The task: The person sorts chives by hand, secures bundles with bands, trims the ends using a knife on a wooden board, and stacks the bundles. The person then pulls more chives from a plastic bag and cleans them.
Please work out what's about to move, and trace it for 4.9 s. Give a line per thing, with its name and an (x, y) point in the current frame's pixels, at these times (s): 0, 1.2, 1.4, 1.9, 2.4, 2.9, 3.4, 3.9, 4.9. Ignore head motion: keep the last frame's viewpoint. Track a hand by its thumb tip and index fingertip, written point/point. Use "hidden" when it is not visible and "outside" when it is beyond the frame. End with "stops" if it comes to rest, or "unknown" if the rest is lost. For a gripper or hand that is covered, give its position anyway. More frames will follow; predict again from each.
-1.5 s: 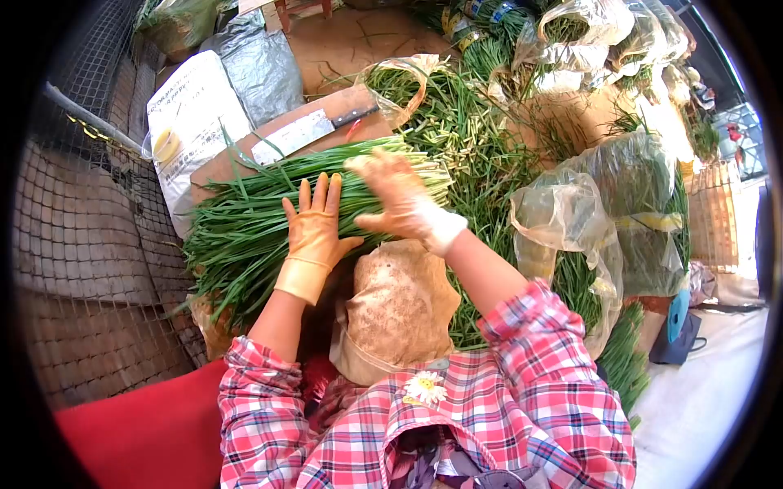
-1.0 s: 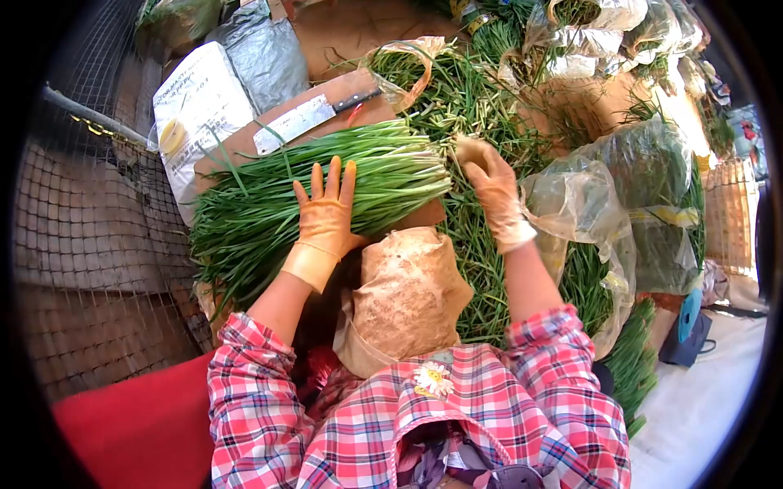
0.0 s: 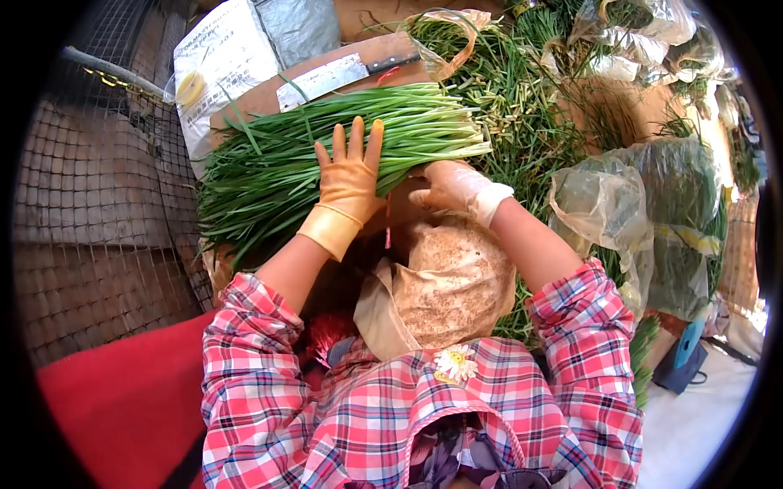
bundle of green chives: (340, 155) (345, 138) (347, 140) (357, 141) (356, 127) (350, 147) (353, 167) (346, 171) (348, 175)
red tie band: (388, 220) (408, 175) (433, 156) (411, 109) (390, 71) (382, 77) (387, 157) (382, 133) (395, 162)
left hand: (386, 198)/(374, 121) (373, 171)/(371, 105) (372, 183)/(372, 111) (416, 97)/(441, 67) (462, 146)/(461, 139) (374, 87)/(370, 86) (389, 113)/(376, 106) (377, 119)/(375, 117) (392, 124)/(389, 129)
right hand: (421, 196)/(413, 176) (427, 179)/(420, 168) (428, 177)/(428, 174) (391, 147)/(392, 136) (381, 167)/(376, 128) (394, 160)/(395, 155) (401, 172)/(402, 167) (387, 163)/(388, 168) (393, 151)/(394, 160)

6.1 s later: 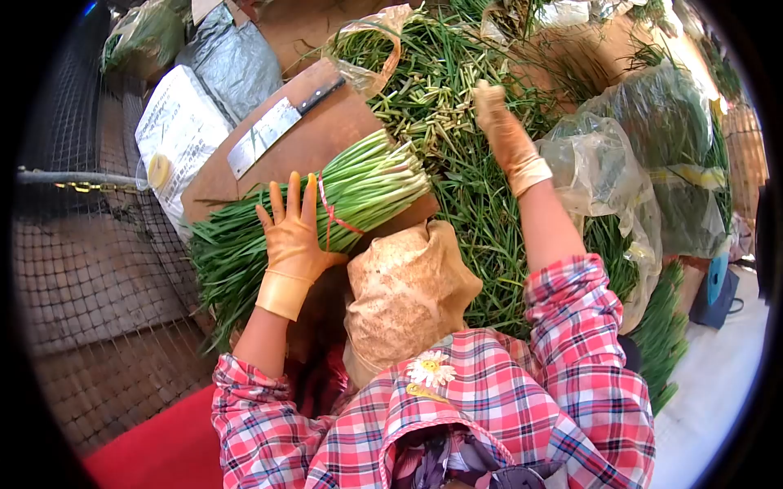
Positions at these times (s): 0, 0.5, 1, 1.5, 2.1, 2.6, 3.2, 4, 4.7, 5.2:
bundle of green chives: (306, 220) (329, 188) (313, 200) (291, 221) (287, 228) (288, 226) (300, 213) (250, 213) (250, 238) (259, 247)
red tie band: (329, 214) (358, 186) (338, 205) (325, 200) (332, 202) (308, 201) (352, 185) (265, 223) (289, 193) (300, 202)
left hand: (336, 251)/(309, 175) (352, 219)/(333, 151) (350, 225)/(320, 161) (292, 149)/(279, 127) (339, 234)/(298, 166) (346, 237)/(300, 161) (360, 200)/(319, 147) (269, 224)/(218, 164) (325, 253)/(297, 213) (325, 234)/(264, 199)
right hand: (492, 93)/(475, 85) (502, 69)/(465, 79) (437, 98)/(396, 102) (366, 238)/(361, 222) (363, 229)/(372, 221) (324, 212)/(322, 209) (373, 226)/(368, 229) (522, 234)/(520, 209) (298, 193)/(289, 137) (301, 178)/(301, 151)

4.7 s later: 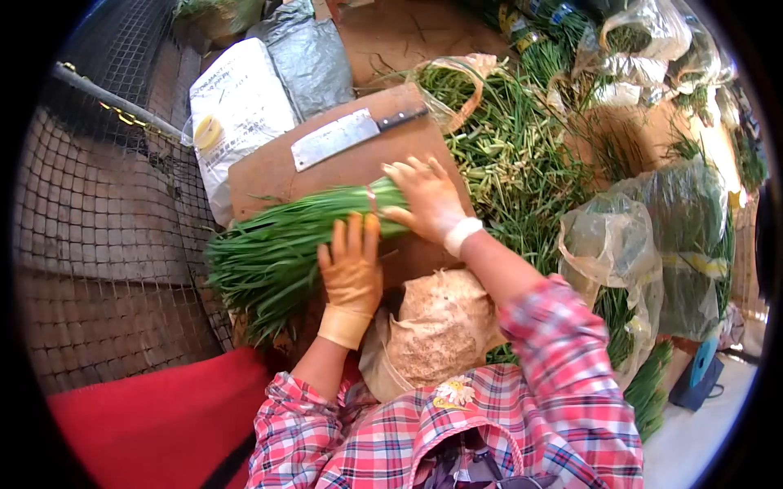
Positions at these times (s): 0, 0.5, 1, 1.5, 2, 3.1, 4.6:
bundle of green chives: (321, 232) (319, 243) (335, 227) (360, 215) (353, 220) (336, 233) (344, 246)
cleaver with black handle: (355, 133) (355, 133) (354, 130) (506, 160) (463, 208) (430, 128) (348, 162)
red tie band: (372, 202) (372, 213) (370, 211) (378, 206) hidden (373, 219) (381, 234)
left hand: (379, 267)/(371, 222) (383, 249)/(338, 199) (380, 243)/(335, 196) (400, 235)/(356, 142) (417, 217)/(403, 179) (382, 257)/(362, 179) (383, 260)/(368, 210)
right hand: (381, 205)/(389, 150) (380, 191)/(382, 165) (405, 137)/(387, 105) (522, 219)/(527, 186) (488, 266)/(488, 232) (474, 166)/(461, 137) (399, 126)/(392, 131)

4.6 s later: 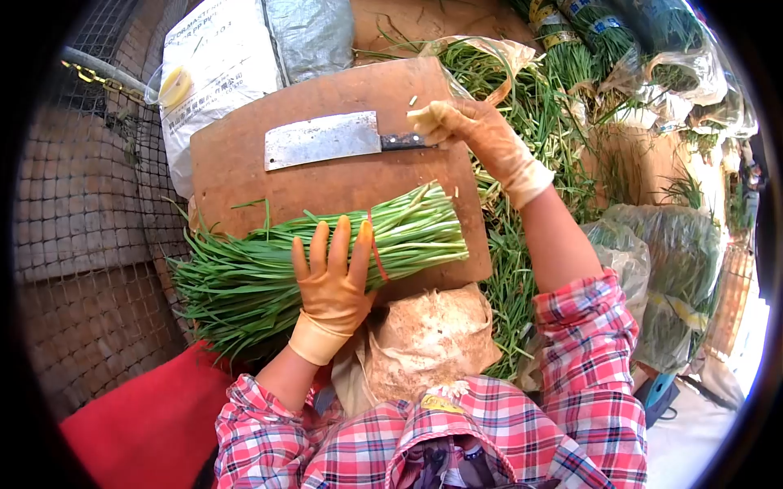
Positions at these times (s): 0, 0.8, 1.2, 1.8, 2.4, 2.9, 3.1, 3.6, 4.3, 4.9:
bundle of green chives: (328, 263) (395, 378) (526, 478) (583, 485) (607, 488) outside (607, 484) hidden (497, 378) (504, 405)
red tie band: (376, 251) (409, 366) (559, 456) (603, 440) (653, 456) (630, 466) (627, 463) hidden (366, 438) (395, 476)
left hand: (373, 279)/(365, 225) (397, 391)/(427, 294) (547, 479)/(576, 417) (589, 448)/(640, 410) (637, 470)/(689, 429) (616, 460)/(677, 450) (614, 461)/(678, 444) unknown
right hand: (427, 121)/(411, 121) (612, 399)/(626, 312) (615, 437)/(636, 380) (642, 469)/(642, 452) outside (673, 462)/(673, 460) (683, 436)/(680, 437) outside/(568, 463) (471, 404)/(482, 390) (587, 430)/(592, 418)

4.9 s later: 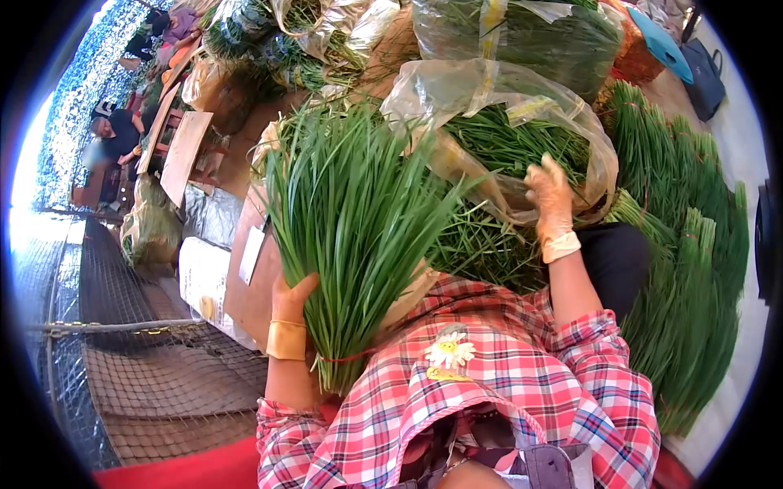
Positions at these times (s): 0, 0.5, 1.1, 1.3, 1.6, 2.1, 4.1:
bundle of green chives: (349, 251) (356, 190) (379, 58) (456, 25) (583, 57) (581, 133) (674, 169)
red tie band: (343, 358) hidden hidden hidden (564, 109) (562, 154) (687, 140)
left hand: (311, 274)/(309, 258) (377, 199)/(378, 181) (376, 84)/(370, 70) (499, 23)/(479, 13) (616, 174)/(600, 143) (636, 214)/(635, 166) (526, 215)/(528, 181)
right hand: (527, 171)/(527, 160) (490, 246)/(488, 242) (508, 204)/(553, 74) (620, 203)/(681, 111) (696, 223)/(734, 190) (709, 241)/(700, 215) (676, 301)/(677, 298)

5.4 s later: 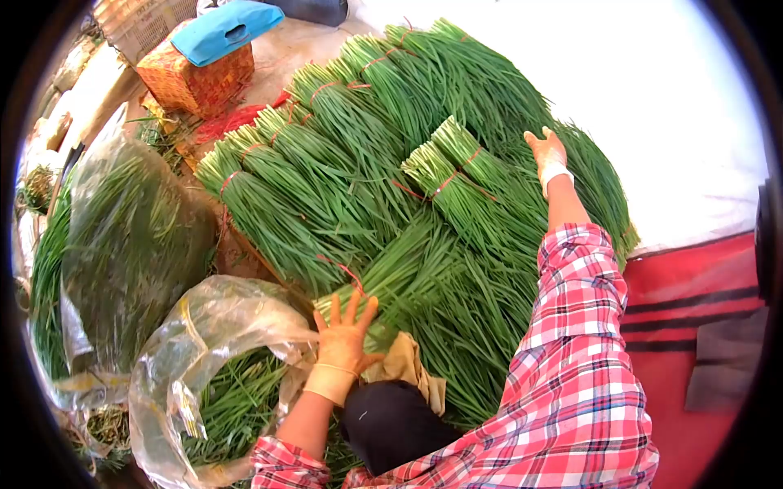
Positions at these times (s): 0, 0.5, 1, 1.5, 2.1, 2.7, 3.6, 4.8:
bundle of green chives: (489, 76) (472, 71) (474, 84) (467, 76) (483, 73) (470, 66) (465, 60) (465, 60)
bundle of green chives: (438, 83) (438, 83) (438, 83) (438, 83) (438, 83) (438, 83) (453, 78) (436, 71)
left hand: (378, 358)/(372, 304) (366, 333)/(372, 305) (368, 337)/(372, 309) (369, 340)/(371, 312) (366, 336)/(372, 311) (323, 306)/(340, 279) (343, 192)/(338, 155) (344, 192)/(338, 154)
right hand: (526, 132)/(545, 126) (473, 92)/(503, 82) (497, 137)/(504, 142) (477, 90)/(514, 78) (481, 88)/(478, 103) (450, 71)/(450, 55) (453, 74)/(462, 55) (404, 90)/(416, 62)

